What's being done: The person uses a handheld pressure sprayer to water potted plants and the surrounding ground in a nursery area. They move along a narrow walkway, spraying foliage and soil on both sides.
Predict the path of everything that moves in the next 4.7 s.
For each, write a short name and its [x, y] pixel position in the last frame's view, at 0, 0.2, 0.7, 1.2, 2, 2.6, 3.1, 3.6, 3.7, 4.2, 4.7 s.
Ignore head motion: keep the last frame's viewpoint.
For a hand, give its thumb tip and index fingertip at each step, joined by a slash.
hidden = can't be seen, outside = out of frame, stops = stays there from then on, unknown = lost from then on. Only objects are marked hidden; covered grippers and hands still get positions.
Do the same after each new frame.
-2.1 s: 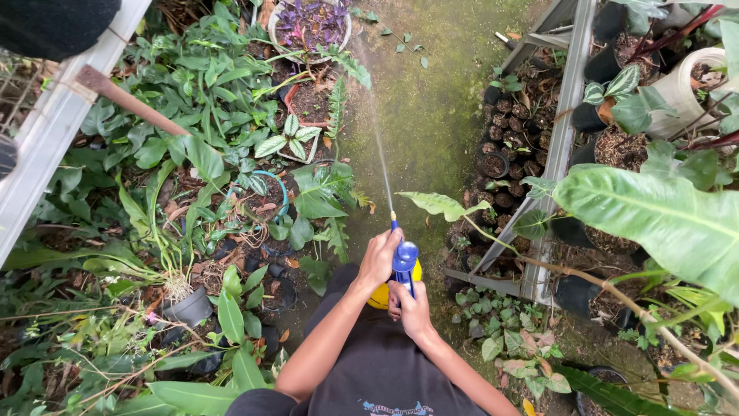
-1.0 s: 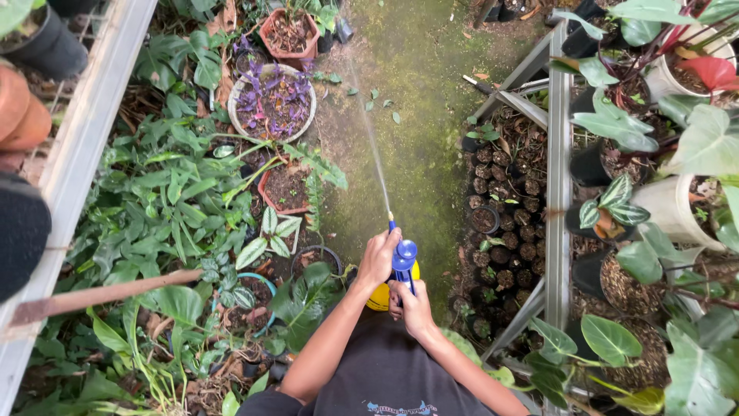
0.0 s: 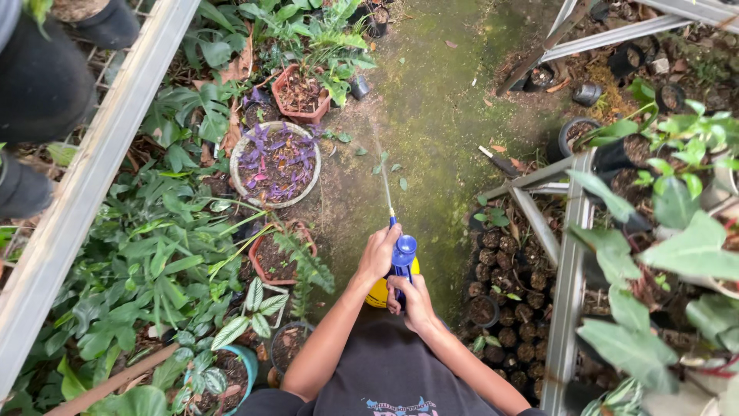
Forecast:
blue and yellow pressure sprayer: [400, 263] [418, 232] [449, 172] [496, 74] outside outside outside outside outside outside outside
left hand: [396, 225]/[400, 238] [414, 196]/[417, 213] [451, 136]/[448, 156] [520, 33]/[513, 58] outside outside outside outside outside outside outside
right hand: [393, 280]/[392, 289] [413, 245]/[409, 257] [441, 187]/[441, 197] [463, 101]/[467, 104] [524, 15]/[518, 25] outside outside outside outside outside outside

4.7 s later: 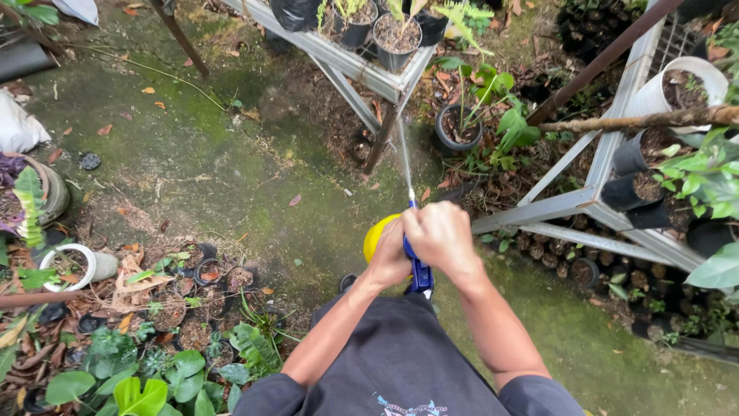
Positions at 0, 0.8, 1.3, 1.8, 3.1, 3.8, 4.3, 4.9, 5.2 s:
blue and yellow pressure sprayer: [405, 246] [412, 248] [407, 245] [402, 242] [457, 322] [460, 335] [473, 336] [475, 313] [470, 282]
left hand: [422, 247]/[421, 223] [427, 254]/[419, 233] [420, 248]/[416, 230] [418, 251]/[407, 230] [474, 345]/[471, 317] [474, 356]/[480, 332] [487, 358]/[495, 333] [488, 332]/[496, 307] [481, 298]/[490, 271]
right hand: [407, 208]/[419, 226] [452, 210]/[458, 232] [422, 214]/[431, 224] [396, 297]/[403, 285] [433, 357]/[436, 372] [436, 366]/[438, 373] [446, 365]/[447, 370] [449, 345]/[451, 349] [443, 313]/[445, 315]

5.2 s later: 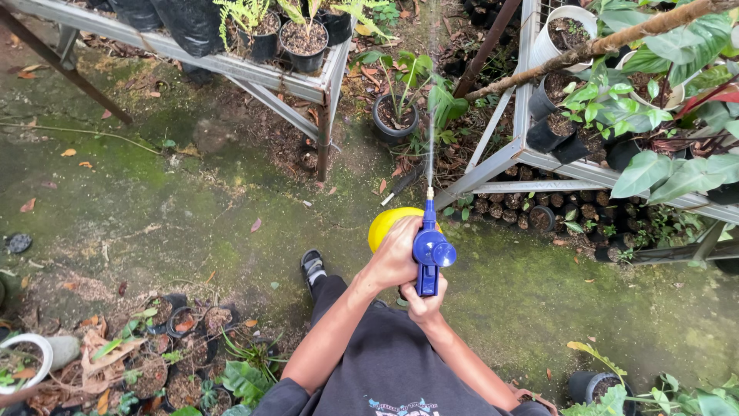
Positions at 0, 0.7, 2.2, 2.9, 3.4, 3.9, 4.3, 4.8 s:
blue and yellow pressure sprayer: [420, 245] [343, 183] [232, 229] [147, 210] [135, 172] [97, 92] [72, 65] [24, 66]
left hand: [432, 256]/[432, 228] [353, 191]/[347, 161] [230, 228]/[218, 208] [138, 207]/[123, 189] [123, 165]/[114, 154] [88, 82]/[73, 64] [62, 51]/[43, 36] [12, 47]/outside
right hand: [406, 283]/[409, 283] [337, 224]/[340, 234] [242, 270]/[250, 280] [162, 251]/[167, 262] [152, 214]/[158, 223] [119, 138]/[127, 146] [101, 110]/[110, 116] [67, 106]/[79, 109]

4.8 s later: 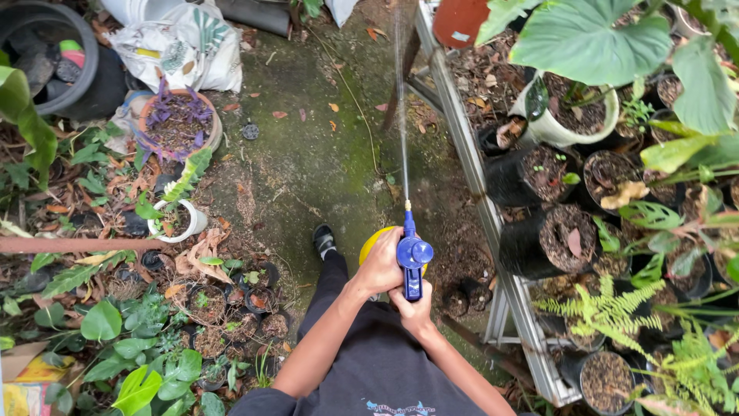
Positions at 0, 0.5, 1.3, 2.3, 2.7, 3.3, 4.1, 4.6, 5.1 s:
blue and yellow pressure sprayer: [406, 254] [372, 179] [322, 74] outside outside outside outside outside outside
left hand: [421, 266]/[414, 240] [385, 185]/[377, 160] [327, 68]/[323, 46] outside outside outside outside outside outside
right hand: [392, 290]/[397, 300] [365, 218]/[369, 228] [312, 116]/[315, 127] outside outside outside outside outside outside

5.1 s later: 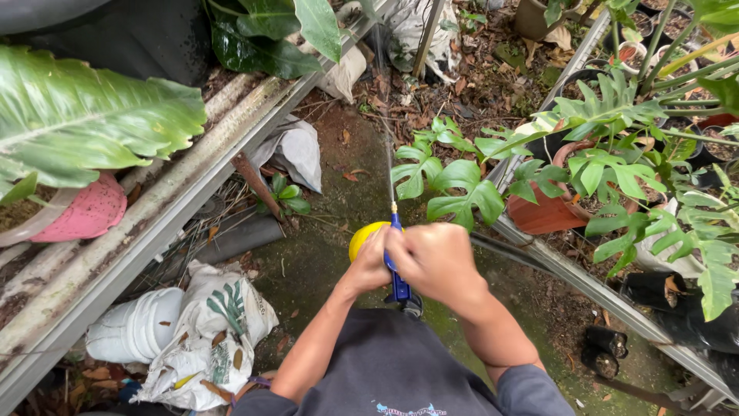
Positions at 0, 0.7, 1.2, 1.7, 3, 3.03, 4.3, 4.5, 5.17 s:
blue and yellow pressure sprayer: [389, 252] [393, 236] [400, 239] [414, 221] [406, 213] [406, 213] [374, 217] [372, 224] [404, 297]
left hand: [403, 262]/[403, 240] [412, 250]/[402, 218] [406, 249]/[412, 218] [424, 228]/[426, 199] [415, 219]/[417, 189] [414, 219]/[414, 188] [389, 226]/[373, 198] [383, 229]/[369, 202] [410, 311]/[413, 282]
right hand: [392, 238]/[410, 259] [394, 295]/[398, 277] [378, 275]/[383, 277] [396, 260]/[401, 262] [390, 254]/[396, 248] [389, 253]/[394, 250] [366, 257]/[371, 267] [360, 262]/[369, 276] [375, 325]/[372, 340]

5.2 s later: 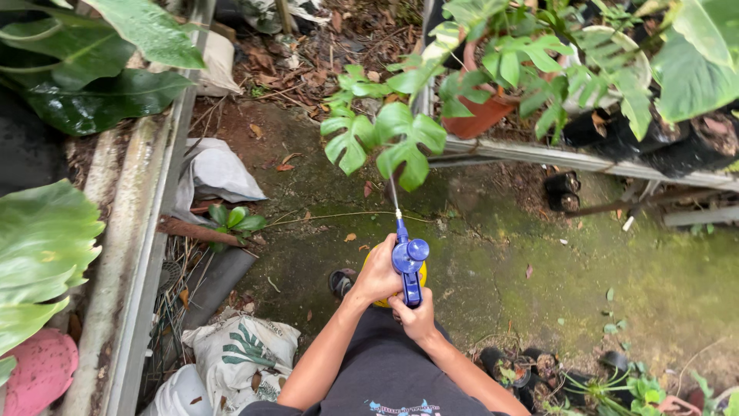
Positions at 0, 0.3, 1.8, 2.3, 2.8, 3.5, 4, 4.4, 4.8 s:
blue and yellow pressure sprayer: [404, 261] [426, 291] [561, 368] [606, 331] [627, 311] [663, 303] [730, 314] outside outside
left hand: [418, 272]/[406, 246] [443, 309]/[433, 278] [580, 398]/[593, 371] [624, 358]/[639, 328] [645, 335]/[661, 312] [685, 323]/[704, 301] outside outside outside
right hand: [392, 298]/[397, 311] [407, 324]/[413, 341] [515, 382]/[516, 394] [557, 341]/[553, 352] [576, 319]/[572, 331] [611, 313]/[610, 326] [676, 324]/[673, 337] [699, 336]/[703, 352] [713, 349]/[714, 364]

